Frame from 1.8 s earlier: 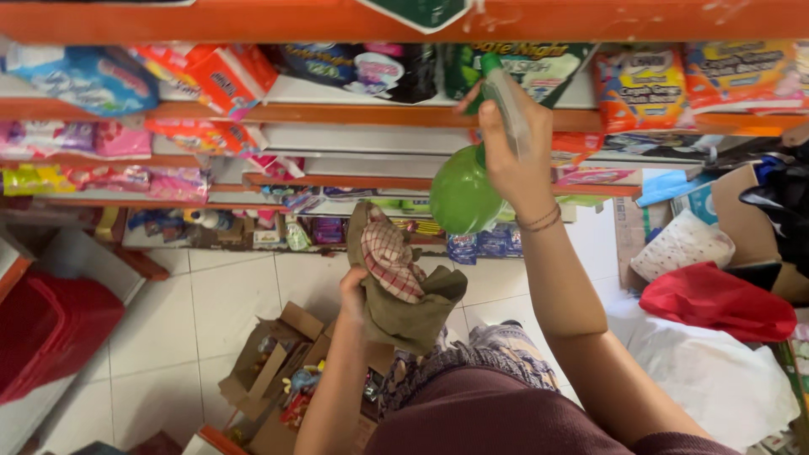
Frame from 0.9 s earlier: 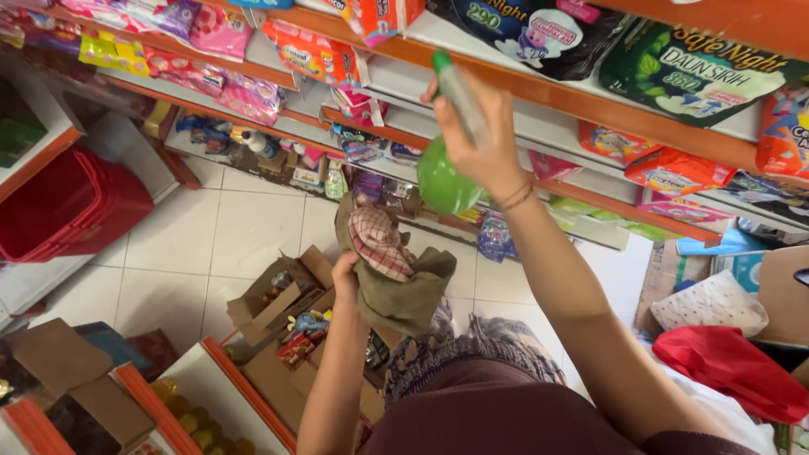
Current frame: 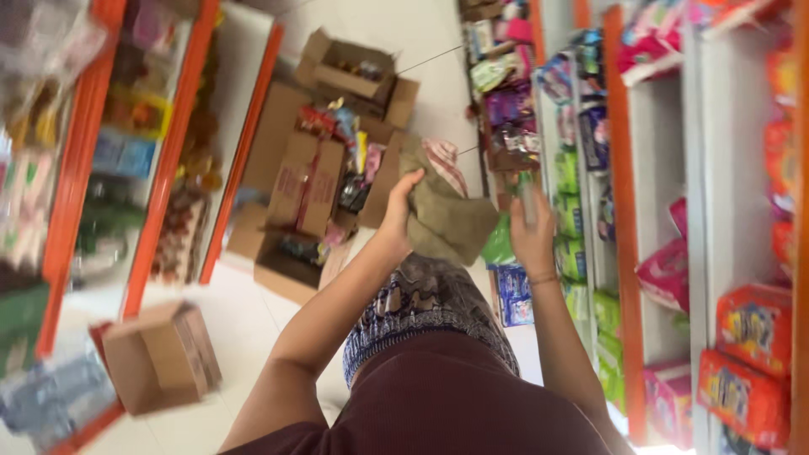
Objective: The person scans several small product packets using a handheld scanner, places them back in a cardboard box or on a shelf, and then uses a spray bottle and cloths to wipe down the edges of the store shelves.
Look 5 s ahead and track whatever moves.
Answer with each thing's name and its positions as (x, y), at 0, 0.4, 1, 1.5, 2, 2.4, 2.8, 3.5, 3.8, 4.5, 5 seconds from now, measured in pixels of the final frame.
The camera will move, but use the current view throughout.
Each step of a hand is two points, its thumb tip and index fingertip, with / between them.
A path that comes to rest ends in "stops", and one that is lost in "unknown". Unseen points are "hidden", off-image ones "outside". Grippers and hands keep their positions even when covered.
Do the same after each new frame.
green spray bottle: (504, 233) (442, 198) (301, 170) (294, 167) (290, 174) (290, 174) (290, 174) (290, 174) (290, 174) (290, 174) hidden
olive green cloth: (447, 220) (385, 253) (318, 233) (309, 243) (313, 216) (316, 213) (294, 237) (277, 265) (268, 235) (364, 134) (540, 124)
red and cream plaid cloth: (444, 164) (359, 224) (298, 221) (297, 229) (305, 196) (307, 187) (307, 195) (310, 214) (293, 206) (293, 206) hidden
left hand: (421, 174)/(449, 181) (356, 240)/(371, 232) (296, 235)/(298, 232) (290, 245)/(290, 245) (300, 213)/(299, 214) (304, 214)/(303, 212) (292, 248)/(296, 239) (283, 288)/(280, 278) (273, 253)/(274, 238) (354, 190)/(346, 94) (521, 120)/(530, 113)
right hand: (514, 202)/(517, 194) (440, 166)/(441, 165) (290, 162)/(293, 153) (314, 179)/(292, 178) (310, 198)/(304, 200) (322, 187)/(320, 193) (313, 176)/(308, 179) (315, 168)/(318, 164) (311, 200)/(307, 206) (380, 119)/(336, 109) (567, 230)/(585, 194)

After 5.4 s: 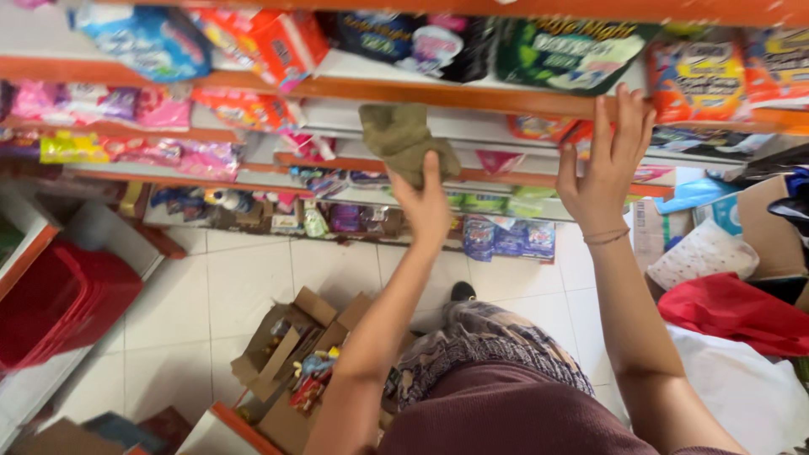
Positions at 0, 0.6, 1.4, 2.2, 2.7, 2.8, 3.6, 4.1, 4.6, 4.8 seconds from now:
olive green cloth: (404, 142) (582, 14) (363, 14) (372, 9) (266, 8) (257, 2) (115, 55) (319, 9) (289, 5) (345, 5)
left hand: (430, 157)/(412, 144) (547, 64)/(547, 26) (383, 74)/(364, 34) (368, 50)/(364, 21) (305, 67)/(289, 63) (279, 51)/(264, 30) (176, 68)/(140, 57) (306, 67)/(298, 41) (290, 56)/(278, 20) (340, 54)/(340, 33)
right hand: (569, 149)/(596, 103) (693, 29)/outside (482, 4)/outside (452, 16)/outside (276, 25)/outside (272, 6)/outside (279, 91)/(247, 52) (304, 96)/(297, 36) (378, 61)/outside (384, 51)/outside

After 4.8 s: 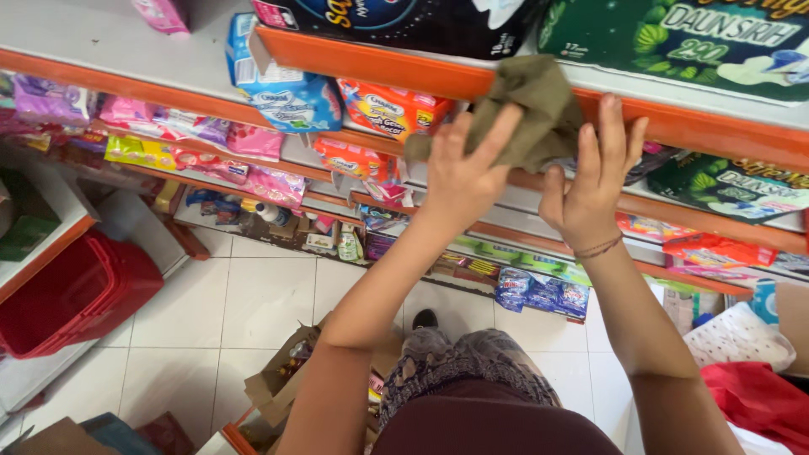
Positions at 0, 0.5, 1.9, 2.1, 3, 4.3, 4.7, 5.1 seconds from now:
olive green cloth: (528, 111) (605, 127) outside outside outside outside outside outside
left hand: (506, 153)/(515, 137) (578, 163)/(580, 145) outside outside outside outside outside outside
right hand: (555, 160)/(585, 120) (681, 198)/(744, 160) outside outside outside outside outside outside

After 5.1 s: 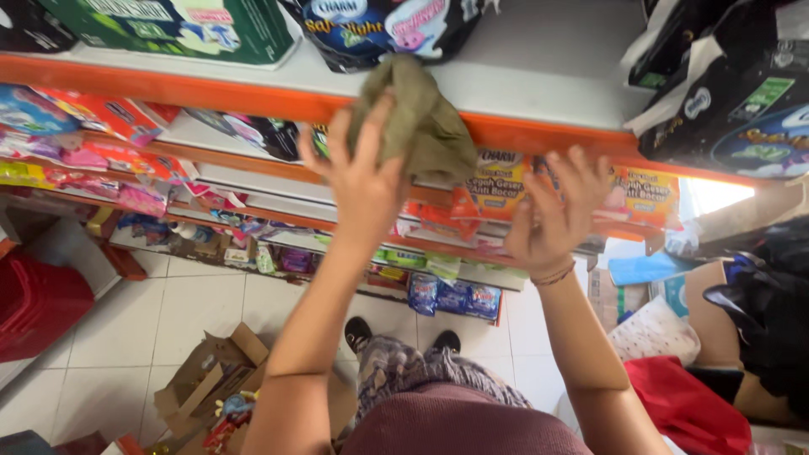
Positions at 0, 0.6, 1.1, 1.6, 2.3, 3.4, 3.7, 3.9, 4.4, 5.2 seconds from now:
olive green cloth: (415, 124) (301, 131) outside outside outside outside outside outside outside outside
left hand: (403, 155)/(404, 145) (305, 177)/(289, 133) outside outside outside outside outside outside outside outside
right hand: (528, 199)/(529, 173) (489, 197)/(515, 153) (300, 41)/outside outside outside outside outside outside (183, 8)/outside (540, 98)/outside

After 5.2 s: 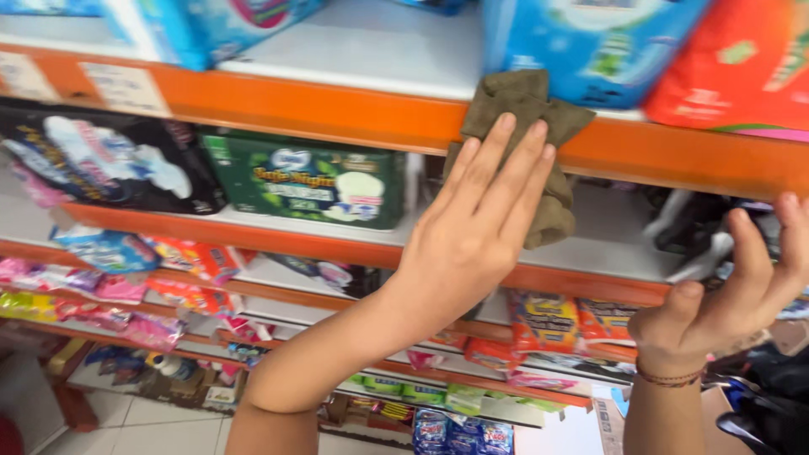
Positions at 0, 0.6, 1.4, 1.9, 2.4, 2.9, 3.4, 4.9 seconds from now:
olive green cloth: (525, 139) (760, 182) outside outside outside outside (396, 126) (281, 327)
left hand: (506, 209)/(540, 145) (725, 258)/(777, 203) outside outside outside (756, 263)/outside (370, 186)/(416, 118) (257, 365)/(256, 293)
right hand: (694, 281)/(745, 210) outside outside outside outside outside (524, 232)/(576, 157) (378, 330)/(384, 254)

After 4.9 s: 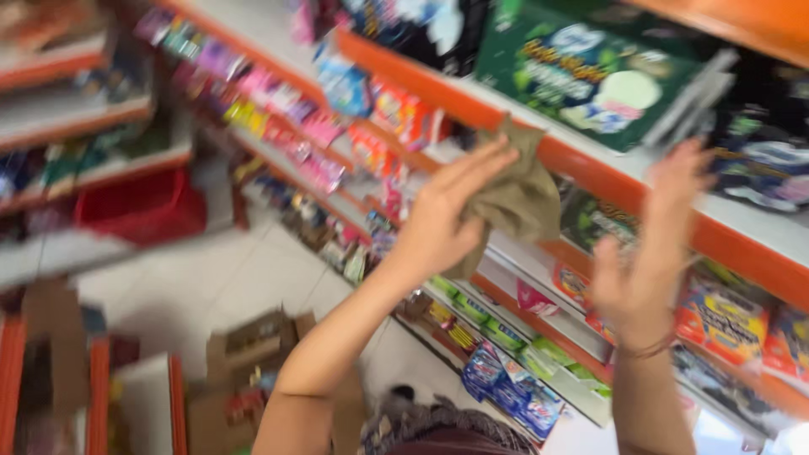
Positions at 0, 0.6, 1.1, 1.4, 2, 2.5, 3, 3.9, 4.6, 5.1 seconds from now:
olive green cloth: (512, 192) (427, 404) outside outside outside hidden hidden hidden (641, 182) (664, 217)
red and cream plaid cloth: hidden outside outside outside outside outside outside (456, 327) (474, 98) (494, 99)
left hand: (469, 216)/(514, 151) (420, 436)/(411, 410) outside outside outside outside outside (449, 339)/(423, 328) (482, 109)/(465, 108) (517, 142)/(511, 105)
right hand: (606, 232)/(661, 162) (446, 392)/(391, 376) (378, 451)/(357, 438) outside/(355, 452) outside outside outside (462, 318)/(453, 300) (619, 183)/(672, 190) (712, 234)/(689, 242)

